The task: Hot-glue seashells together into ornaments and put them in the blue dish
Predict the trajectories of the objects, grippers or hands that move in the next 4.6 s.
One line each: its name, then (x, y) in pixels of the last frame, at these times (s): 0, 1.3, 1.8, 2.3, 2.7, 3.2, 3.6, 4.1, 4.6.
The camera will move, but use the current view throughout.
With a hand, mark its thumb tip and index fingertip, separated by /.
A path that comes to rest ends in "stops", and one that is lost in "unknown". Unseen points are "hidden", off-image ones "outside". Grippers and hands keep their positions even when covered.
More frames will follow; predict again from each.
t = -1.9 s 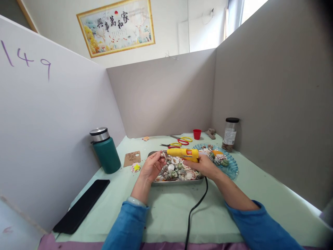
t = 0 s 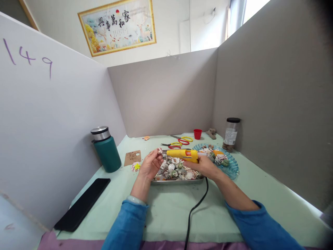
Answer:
yellow hot glue gun: (185, 154) (177, 171) stops
glued seashell cluster: (159, 151) (167, 156) (167, 158) (168, 157) (168, 158) (168, 159) (168, 159) (170, 158) (172, 158)
left hand: (158, 150)/(159, 149) (165, 155)/(166, 154) (165, 155)/(167, 153) (164, 155)/(166, 152) (165, 156)/(167, 153) (166, 157)/(169, 155) (166, 157)/(169, 155) (168, 155)/(166, 153) (172, 159)/(170, 155)
right hand: (183, 163)/(183, 162) (169, 156)/(172, 161) (169, 157)/(173, 161) (170, 156)/(173, 160) (171, 158)/(173, 160) (172, 159)/(173, 162) (172, 158)/(172, 161) (175, 155)/(174, 157) (174, 157)/(173, 158)

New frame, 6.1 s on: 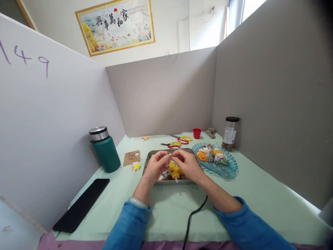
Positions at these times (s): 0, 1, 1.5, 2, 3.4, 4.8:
glued seashell cluster: (170, 156) (170, 154) (170, 155) (170, 156) (171, 156) (176, 153)
right hand: (172, 157)/(172, 159) (173, 159)/(172, 155) (175, 158)/(173, 156) (175, 159)/(171, 157) (175, 156)/(172, 157) (178, 154)/(178, 154)

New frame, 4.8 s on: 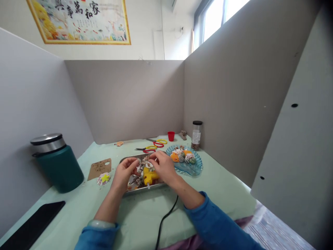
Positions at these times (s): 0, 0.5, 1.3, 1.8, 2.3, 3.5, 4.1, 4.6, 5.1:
yellow hot glue gun: (150, 176) (150, 176) (150, 176) (150, 176) (150, 176) (158, 148) (164, 145) (160, 150) (158, 150)
glued seashell cluster: (148, 158) (180, 147) (188, 147) hidden hidden hidden hidden hidden hidden
left hand: (140, 161)/(138, 161) (137, 159)/(136, 162) (137, 158)/(138, 164) (136, 158)/(136, 162) (131, 157)/(133, 159) (122, 181)/(128, 180) (129, 169)/(132, 168) (140, 165)/(139, 164) (145, 165)/(145, 166)
right hand: (150, 159)/(150, 159) (182, 147)/(182, 147) (188, 146)/(188, 147) (191, 145)/(190, 146) unknown

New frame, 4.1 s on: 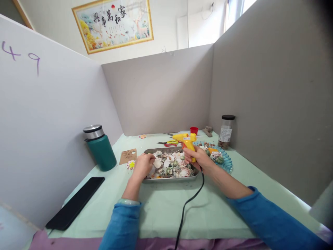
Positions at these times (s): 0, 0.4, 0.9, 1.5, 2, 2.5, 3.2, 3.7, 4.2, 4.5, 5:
yellow hot glue gun: (187, 140) (182, 144) stops
left hand: (153, 159)/(155, 159) (162, 156)/(162, 156) (168, 157)/(168, 158) (151, 161)/(154, 161) (146, 165)/(148, 166) (155, 161)/(156, 162) (168, 161)/(169, 159) (171, 162)/(172, 160) (146, 161)/(149, 165) (145, 173)/(147, 174) (145, 169)/(148, 171)
right hand: (184, 149)/(186, 150) (176, 155)/(175, 152) (172, 156)/(174, 152) (176, 156)/(177, 154) stops

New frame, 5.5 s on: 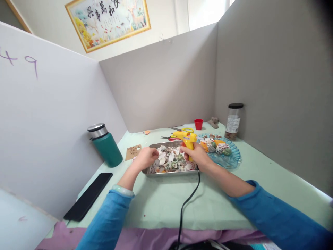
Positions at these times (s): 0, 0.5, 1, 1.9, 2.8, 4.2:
yellow hot glue gun: (187, 138) (185, 139) (185, 139) (182, 146) stops
small white seashell: (158, 153) (175, 154) (175, 152) (162, 145) stops
left hand: (157, 156)/(159, 158) (173, 155)/(175, 155) (174, 154)/(174, 153) (162, 146)/(161, 146) stops
right hand: (180, 148)/(181, 145) (178, 150)/(179, 146) (178, 149)/(180, 146) (176, 154)/(178, 155) (177, 150)/(179, 154) (176, 153)/(178, 154)

